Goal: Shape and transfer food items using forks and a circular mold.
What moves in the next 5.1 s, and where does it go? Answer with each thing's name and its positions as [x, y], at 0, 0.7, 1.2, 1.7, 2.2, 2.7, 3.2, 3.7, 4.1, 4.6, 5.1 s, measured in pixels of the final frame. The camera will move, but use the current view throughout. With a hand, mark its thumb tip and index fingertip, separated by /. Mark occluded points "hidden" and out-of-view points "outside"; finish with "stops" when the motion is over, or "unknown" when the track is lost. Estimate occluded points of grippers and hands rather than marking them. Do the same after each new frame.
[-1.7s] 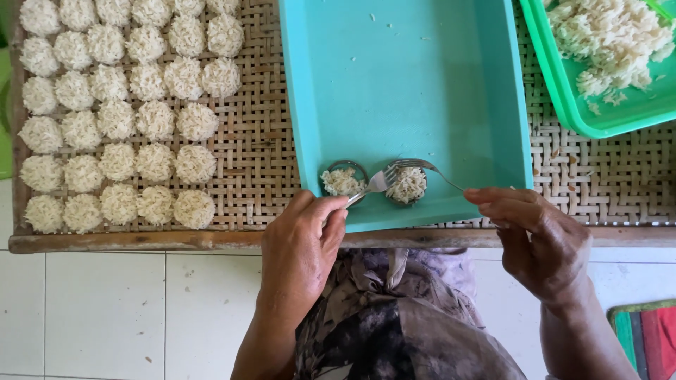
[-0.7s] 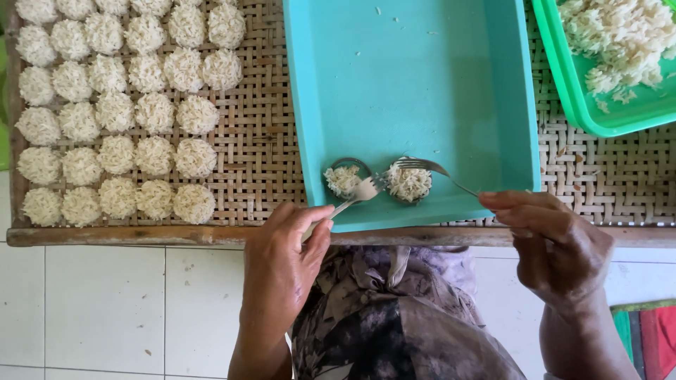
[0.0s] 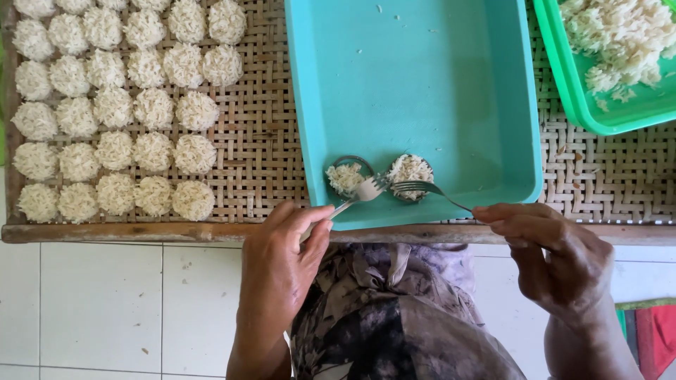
metal fork: [348, 204] [344, 201] [335, 203] [304, 212] [320, 207] [305, 209] [307, 204] [302, 212] stops
metal fork: [457, 205] [470, 207] [455, 193] [402, 176] [390, 182] [398, 171] [395, 183] [397, 181] [409, 189] [416, 195] [410, 192]
left hand: [329, 227]/[328, 209] [325, 223]/[324, 208] [313, 225]/[312, 210] [284, 239]/[283, 222] [302, 231]/[300, 218] [283, 240]/[280, 224] [291, 230]/[288, 214] [284, 240]/[280, 224] [288, 237]/[285, 219] [288, 235]/[285, 218] [287, 241]/[281, 221]
right hand: [504, 229]/[507, 228] [520, 226]/[526, 223] [497, 209]/[498, 208] [443, 186]/[438, 177] [417, 202]/[415, 193] [430, 177]/[424, 171] [432, 187]/[430, 180] [431, 186]/[431, 178] [454, 202]/[454, 192] [459, 207]/[458, 199] [445, 198]/[442, 191]

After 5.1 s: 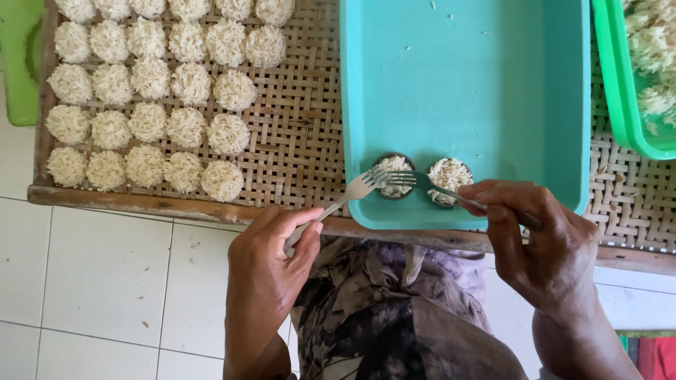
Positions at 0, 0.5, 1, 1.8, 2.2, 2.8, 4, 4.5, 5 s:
metal fork: [340, 202] [331, 198] [355, 213] [342, 206] [344, 211] [347, 205] [552, 116] outside outside
metal fork: [452, 194] [459, 199] [466, 197] [461, 203] [446, 199] [462, 179] [525, 143] [580, 108] [584, 109]
left hand: [320, 230]/[317, 209] [313, 225]/[312, 204] [331, 238]/[333, 223] [322, 232]/[321, 212] [322, 236]/[321, 216] [325, 230]/[324, 210] [486, 158]/[506, 155] [625, 91]/[618, 97] [618, 104]/[618, 110]
right hand: [487, 204]/[488, 196] [501, 213]/[504, 203] [513, 216]/[516, 208] [509, 222]/[513, 217] [481, 213]/[482, 208] [511, 198]/[512, 194] [531, 215]/[538, 202] outside outside

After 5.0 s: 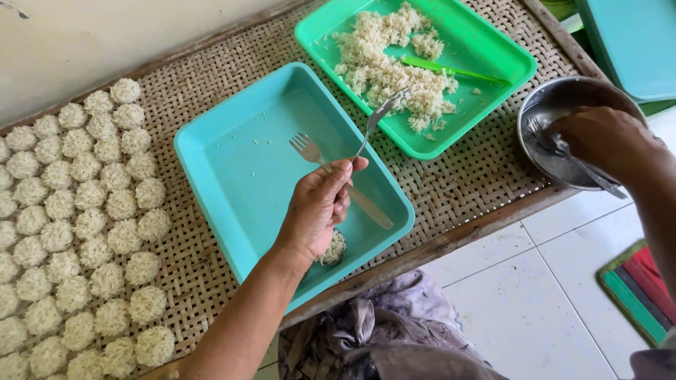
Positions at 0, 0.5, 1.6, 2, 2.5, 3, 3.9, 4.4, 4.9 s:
metal fork: [365, 138] [373, 126] [411, 115] [415, 114] [406, 119] [392, 109] [396, 111] stops
metal fork: [338, 177] [356, 168] [409, 150] [409, 148] [406, 152] [394, 140] [397, 141] stops
green plastic spatula: [449, 71] [449, 71] [452, 72] [476, 15] [460, 2] outside hidden hidden [410, 17]
left hand: [347, 168]/[361, 166] [359, 153]/[368, 163] [403, 132]/[418, 145] [412, 133]/[421, 148] [407, 137]/[413, 149] [395, 127]/[404, 138] [398, 127]/[408, 140] [402, 128]/[410, 136] [402, 129]/[411, 142]
right hand: [574, 147]/[549, 135] [627, 124]/[608, 120] [483, 88]/[480, 76] [513, 20]/[490, 12] [491, 6]/outside outside [369, 28]/[362, 30] [371, 36]/[368, 32] [463, 21]/[461, 15]

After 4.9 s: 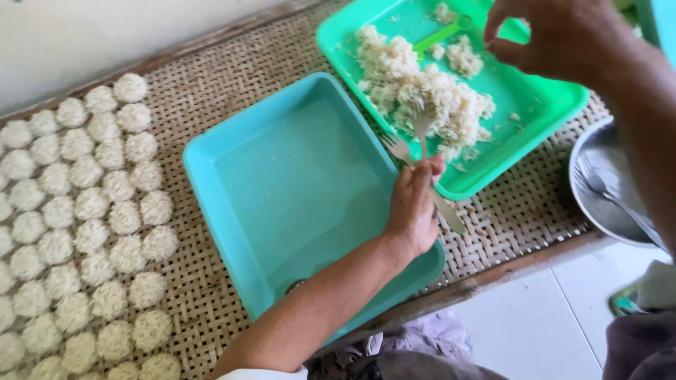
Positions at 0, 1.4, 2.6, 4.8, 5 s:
metal fork: [424, 147] [420, 138] [401, 150] [241, 240] [239, 244]
metal fork: [421, 179] [422, 172] [410, 181] [231, 260] [227, 261]
green plastic spatula: [438, 37] [431, 36] [477, 124] hidden [458, 129]
pinch of sticky rice: hidden hidden hidden [437, 120] [330, 269]
left hand: [426, 165]/[434, 177] [424, 157]/[433, 168] [405, 162]/[414, 173] [240, 268]/[263, 256] [234, 270]/[259, 256]
right hand: [499, 45]/[498, 37] [432, 50]/[423, 31] [519, 127]/[472, 117] [454, 126]/[431, 113] [345, 259]/[322, 258]

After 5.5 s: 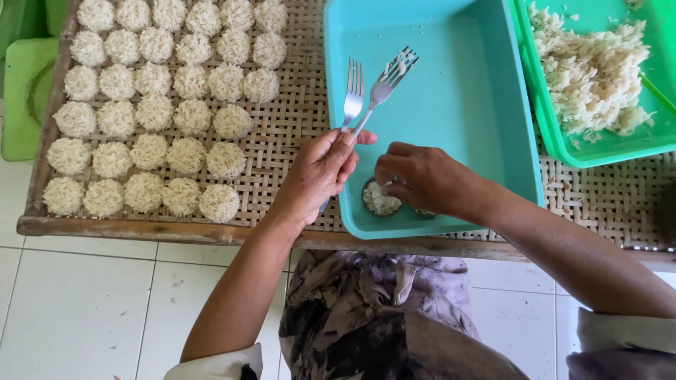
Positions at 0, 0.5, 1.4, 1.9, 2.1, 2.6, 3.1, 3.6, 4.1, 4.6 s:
metal fork: [365, 116] [383, 110] [382, 106] [371, 110] [376, 115] [374, 110] [371, 109] [373, 107] [364, 107] [353, 113]
metal fork: [344, 129] [358, 125] [368, 119] [358, 123] [362, 127] [361, 124] [358, 123] [360, 122] [350, 123] [341, 128]
pinch of sticky rice: hidden hidden [633, 74] [603, 99] [460, 186] [428, 185] hidden hidden hidden hidden
left hand: [350, 135]/[369, 136] [359, 139]/[386, 135] [370, 147]/[388, 128] [362, 151]/[383, 133] [366, 154]/[386, 136] [366, 151]/[378, 132] [361, 151]/[380, 131] [364, 148]/[382, 131] [356, 149]/[370, 131] [348, 152]/[362, 133]
right hand: [389, 190]/[378, 181] [619, 87]/[620, 50] [646, 80]/[662, 75] [619, 98]/[625, 86] [473, 189]/[460, 173] [435, 182]/[433, 185] [615, 86]/[619, 71] [648, 87]/[648, 77] [638, 56]/[649, 36] [407, 184]/[392, 185]

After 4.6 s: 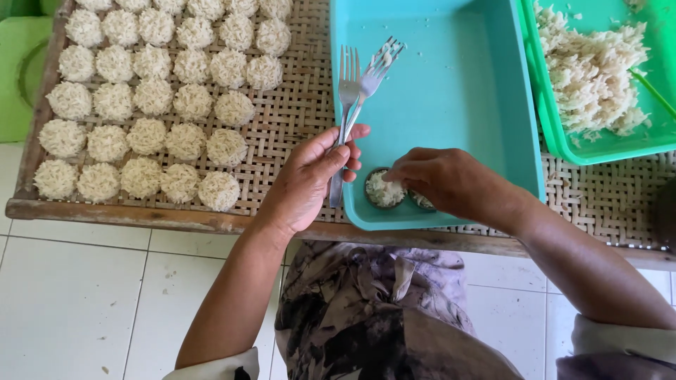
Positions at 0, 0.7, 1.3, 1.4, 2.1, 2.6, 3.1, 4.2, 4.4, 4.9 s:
metal fork: [356, 110] [382, 96] [380, 180] [377, 199] [391, 215] [404, 207] [401, 210] [394, 219] [397, 217] [401, 214]
metal fork: [343, 125] [375, 111] [556, 176] [555, 195] [531, 209] [527, 199] [522, 203] [509, 218] [505, 220] [522, 196]
left hand: [350, 149]/[364, 131] [394, 139]/[400, 124] [362, 209]/[366, 191] [357, 219]/[363, 202] [371, 229]/[372, 214] [385, 218]/[389, 206] [381, 222]/[384, 209] [373, 232]/[371, 220] [377, 229]/[377, 219] [383, 225]/[385, 216]
right hand: [406, 182]/[391, 183] [415, 184]/[392, 168] [669, 218]/[644, 197] [611, 207]/[648, 197] [567, 224]/[575, 220] [569, 207]/[569, 207] [554, 208]/[552, 206] [538, 233]/[539, 231] [530, 234]/[530, 232] [550, 200]/[558, 198]

